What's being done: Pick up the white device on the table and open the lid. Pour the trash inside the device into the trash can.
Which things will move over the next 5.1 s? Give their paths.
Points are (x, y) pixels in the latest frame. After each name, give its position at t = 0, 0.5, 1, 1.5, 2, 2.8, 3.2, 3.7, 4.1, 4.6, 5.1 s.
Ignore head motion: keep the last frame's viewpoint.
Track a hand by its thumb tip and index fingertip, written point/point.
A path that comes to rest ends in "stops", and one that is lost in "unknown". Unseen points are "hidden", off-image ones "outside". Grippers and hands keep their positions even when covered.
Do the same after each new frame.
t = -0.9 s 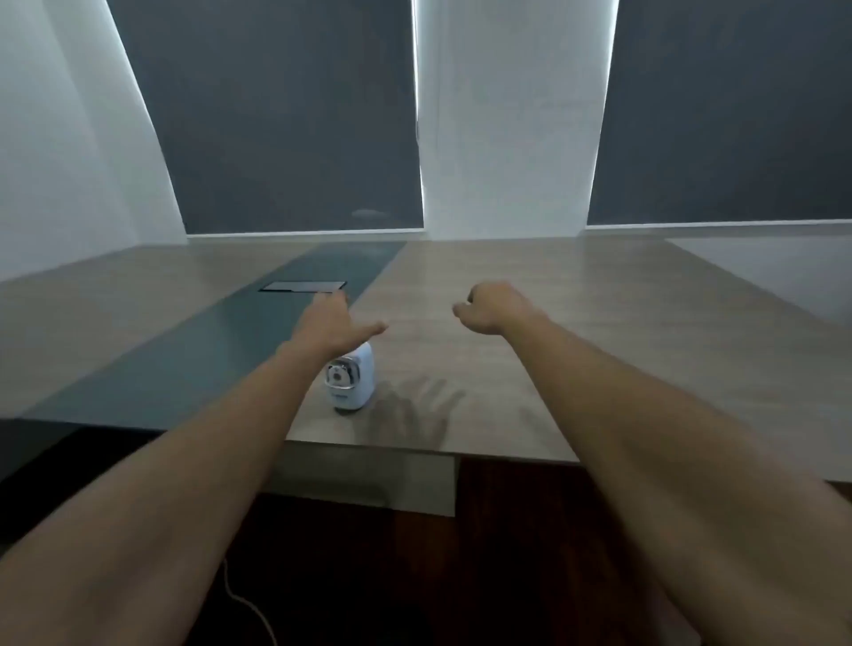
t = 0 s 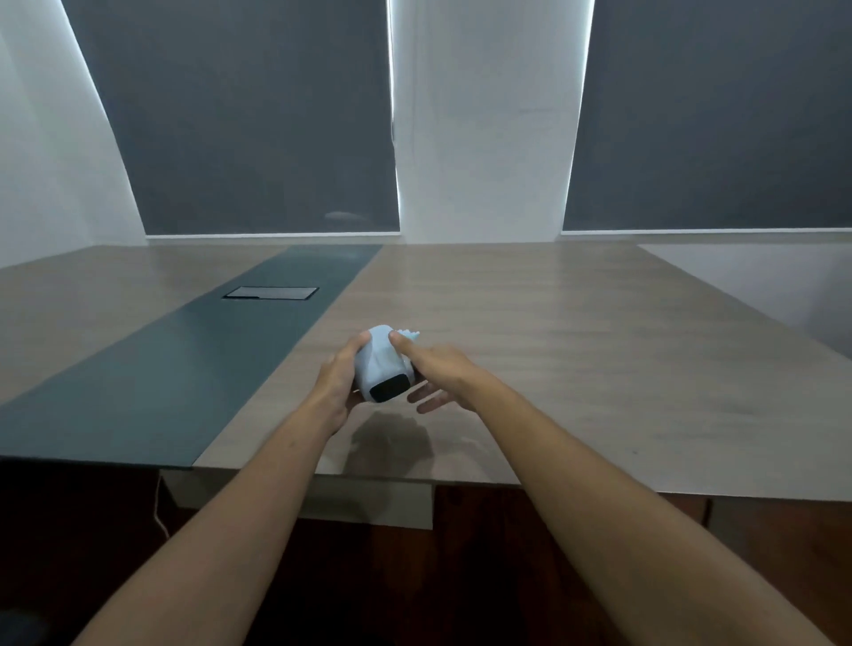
pale blue-white pencil sharpener: (382, 364) (440, 368) (444, 376) (444, 382) (447, 397) stops
small translucent shavings drawer: hidden (474, 377) (503, 386) (517, 386) (721, 443) outside outside outside outside outside outside
left hand: (371, 335)/(378, 347) (428, 340)/(435, 345) (443, 371)/(430, 347) (451, 367)/(428, 338) (659, 370)/(645, 351) outside outside outside outside outside outside
right hand: (392, 336)/(399, 366) (471, 358)/(469, 375) (519, 397)/(517, 370) (534, 398)/(537, 373) (745, 460)/(756, 430) outside outside outside outside outside outside

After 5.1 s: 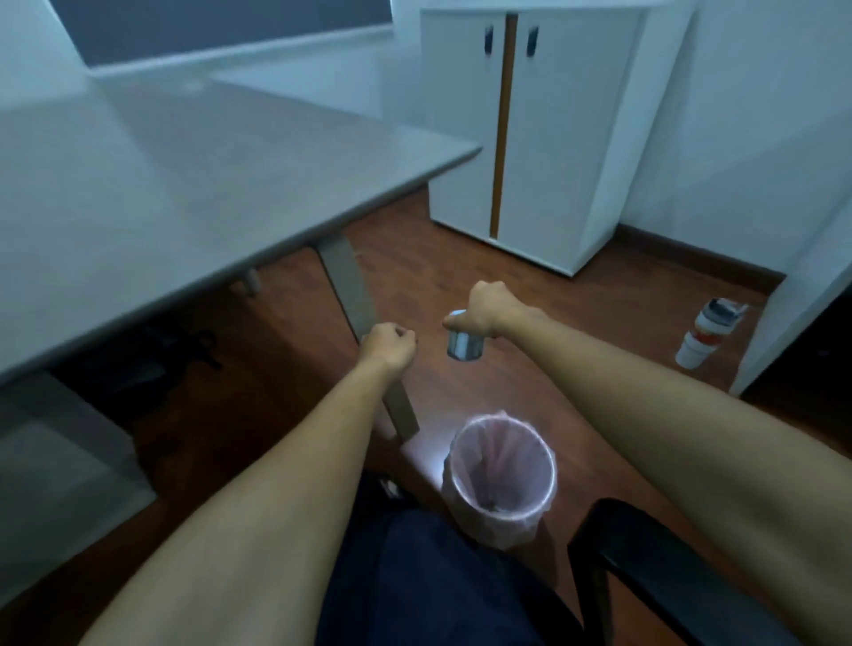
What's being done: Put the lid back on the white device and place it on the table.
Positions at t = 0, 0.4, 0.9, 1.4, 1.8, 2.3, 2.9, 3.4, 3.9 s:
small translucent shavings drawer: (465, 338) (296, 192) outside outside outside outside hidden hidden hidden
left hand: (411, 333)/(412, 340) (212, 186)/(225, 204) outside outside outside outside outside outside outside
right hand: (437, 322)/(473, 326) (256, 147)/(315, 169) outside outside outside outside outside outside outside

